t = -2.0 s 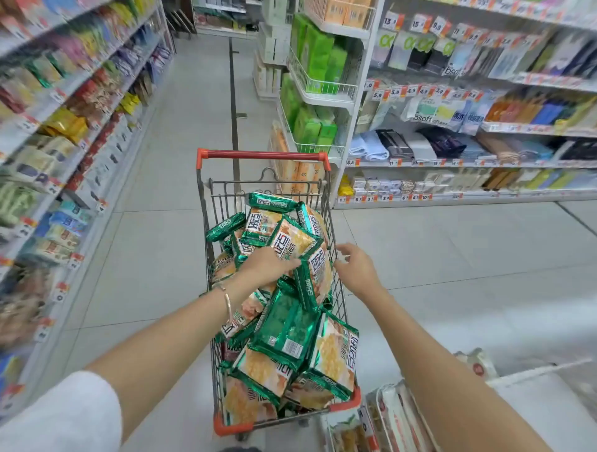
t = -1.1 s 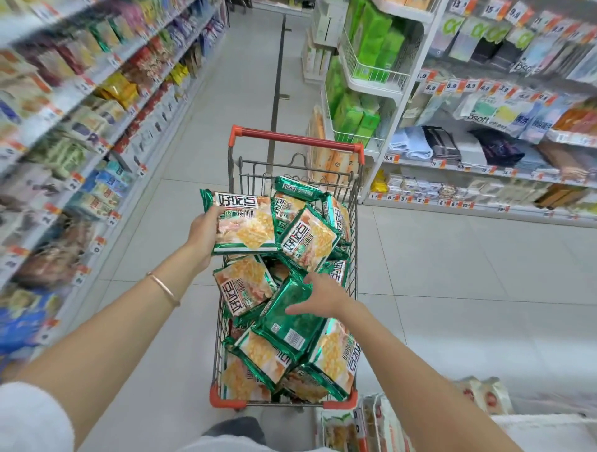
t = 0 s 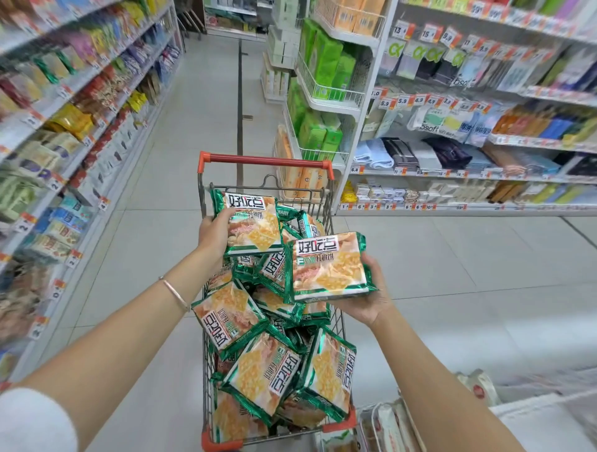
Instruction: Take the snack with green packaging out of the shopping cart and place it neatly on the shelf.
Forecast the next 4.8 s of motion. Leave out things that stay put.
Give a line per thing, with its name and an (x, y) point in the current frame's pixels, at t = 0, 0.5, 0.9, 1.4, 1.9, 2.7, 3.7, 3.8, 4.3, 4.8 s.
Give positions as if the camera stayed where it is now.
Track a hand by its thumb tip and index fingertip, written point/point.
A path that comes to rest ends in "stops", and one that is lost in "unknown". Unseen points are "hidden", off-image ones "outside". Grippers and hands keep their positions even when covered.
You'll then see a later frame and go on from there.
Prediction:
green cracker packet: (250, 222) (309, 286) (367, 344) (515, 419) outside outside outside stops
green cracker packet: (328, 267) (319, 258) (386, 315) outside outside outside outside stops
green cracker packet: (229, 314) (229, 314) (229, 314) (229, 314) (229, 314) (229, 314) (229, 314) (229, 314) (235, 324) (248, 314)
green cracker packet: (330, 372) (330, 372) (330, 372) (330, 372) (330, 372) (330, 372) (330, 372) (330, 372) (322, 358) (324, 355)
left hand: (234, 204)/(225, 217) (313, 232)/(304, 250) (379, 312)/(368, 318) outside outside outside (265, 313)/(255, 301) (246, 303)/(237, 294) (261, 290)/(259, 290) (244, 323)/(234, 316)
right hand: (356, 255)/(318, 254) (342, 263)/(324, 271) (395, 328)/(387, 329) outside outside outside (324, 381)/(335, 349) (310, 372)/(327, 342) (319, 379)/(338, 348) (292, 380)/(309, 372)

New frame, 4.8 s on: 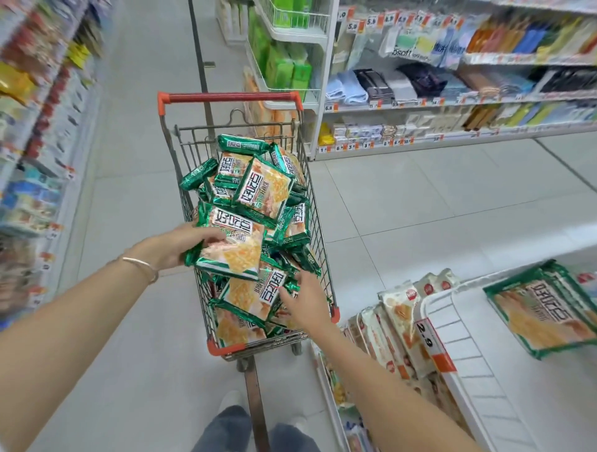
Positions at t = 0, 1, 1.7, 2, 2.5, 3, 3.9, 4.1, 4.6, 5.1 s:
green cracker packet: (231, 242) (275, 253) (551, 293) (563, 317) (543, 313) (545, 309) (536, 304) stops
green cracker packet: (303, 263) (312, 267) outside (535, 339) (503, 323) (510, 324) (514, 315) stops
green cracker packet: (254, 291) (254, 291) (254, 291) (254, 291) (254, 291) (254, 291) (254, 291) (254, 291) (269, 269) (205, 236)
left hand: (226, 242)/(217, 241) (292, 242)/(279, 251) (590, 306)/(577, 300) (538, 324)/(549, 292) (494, 316)/(557, 283) (508, 329)/(551, 278) (219, 267)/(222, 247) (217, 264)/(220, 247) (266, 262)/(252, 250) (198, 224)/(194, 237)
right hand: (278, 287)/(294, 281) (344, 261)/(322, 268) outside (527, 350)/(568, 340) (497, 333)/(555, 325) (520, 339)/outside (295, 293)/(302, 270) (300, 309)/(305, 279) (282, 253)/(290, 262) (255, 195)/(280, 155)

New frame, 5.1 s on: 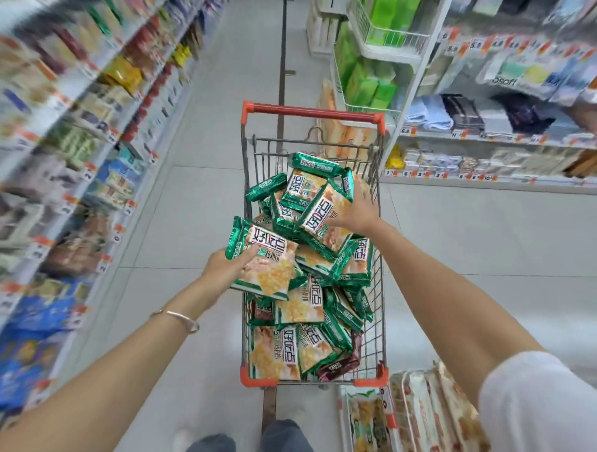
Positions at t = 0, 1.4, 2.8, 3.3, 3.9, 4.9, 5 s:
green cracker packet: (264, 261) (509, 380) outside outside outside outside outside
green cracker packet: (326, 219) (565, 434) outside outside outside outside outside
left hand: (260, 247)/(252, 256) (552, 397)/(524, 387) outside outside outside (312, 262)/(308, 256) (283, 250)/(281, 247)
right hand: (322, 223)/(356, 183) (573, 447)/(547, 437) outside outside outside (358, 311)/(358, 298) (334, 297)/(335, 285)

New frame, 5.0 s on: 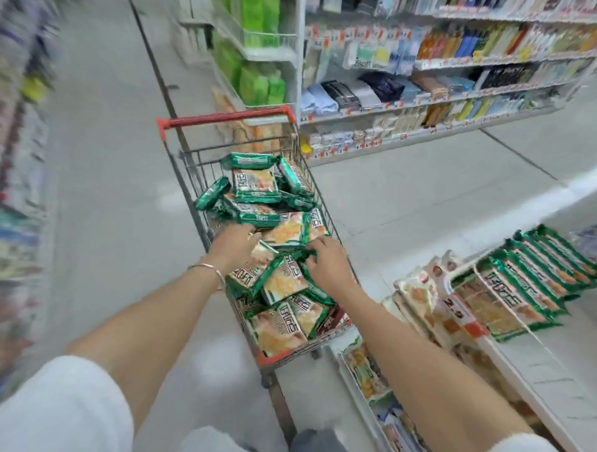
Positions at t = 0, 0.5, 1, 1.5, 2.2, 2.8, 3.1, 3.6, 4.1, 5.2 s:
green cracker packet: (255, 185) (255, 185) (253, 182) (236, 190) (229, 206) (266, 214) (317, 250) (517, 360) hidden outside
green cracker packet: (287, 229) (287, 229) (287, 229) (287, 229) (296, 211) (287, 198) (322, 219) (556, 328) outside outside
left hand: (259, 235)/(254, 235) (216, 224)/(216, 238) (213, 223)/(217, 238) (227, 190)/(221, 204) (213, 196)/(206, 214) (254, 178)/(261, 213) (323, 213)/(316, 225) (569, 323)/(510, 311) outside (556, 303)/outside
right hand: (313, 257)/(309, 248) (280, 226)/(278, 213) (272, 197)/(261, 187) (257, 187)/(255, 190) (298, 197)/(310, 189) (300, 194)/(294, 208) (337, 213)/(324, 226) (570, 331)/(547, 342) outside (586, 350)/outside

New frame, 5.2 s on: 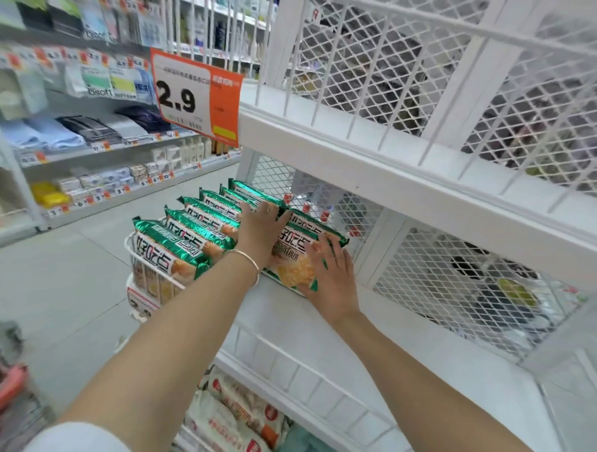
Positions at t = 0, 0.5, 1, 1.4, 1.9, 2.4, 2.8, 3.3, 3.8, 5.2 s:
left hand: (266, 252)/(289, 206) (229, 234)/(224, 192) outside outside outside outside outside outside outside outside
right hand: (299, 286)/(308, 244) (270, 272)/(280, 242) (4, 278)/(40, 220) (72, 275)/(89, 223) outside outside outside outside outside outside

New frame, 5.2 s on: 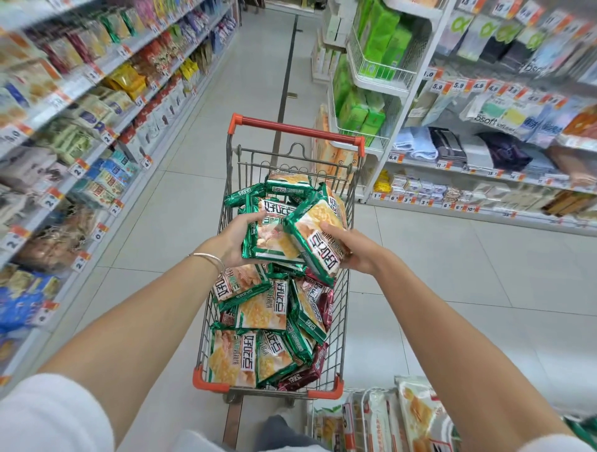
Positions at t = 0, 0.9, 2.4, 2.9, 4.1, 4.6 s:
green cracker packet: (273, 233) (283, 238) outside outside hidden hidden
green cracker packet: (319, 233) (319, 236) outside outside outside hidden
green cracker packet: (241, 282) (241, 282) (241, 282) (241, 282) (241, 282) (232, 271)
left hand: (277, 216)/(266, 226) (303, 211)/(290, 227) outside outside (235, 283)/(234, 263) (182, 252)/(176, 248)
right hand: (317, 229)/(322, 239) (326, 228)/(325, 245) outside outside (282, 324)/(308, 297) (250, 269)/(267, 267)

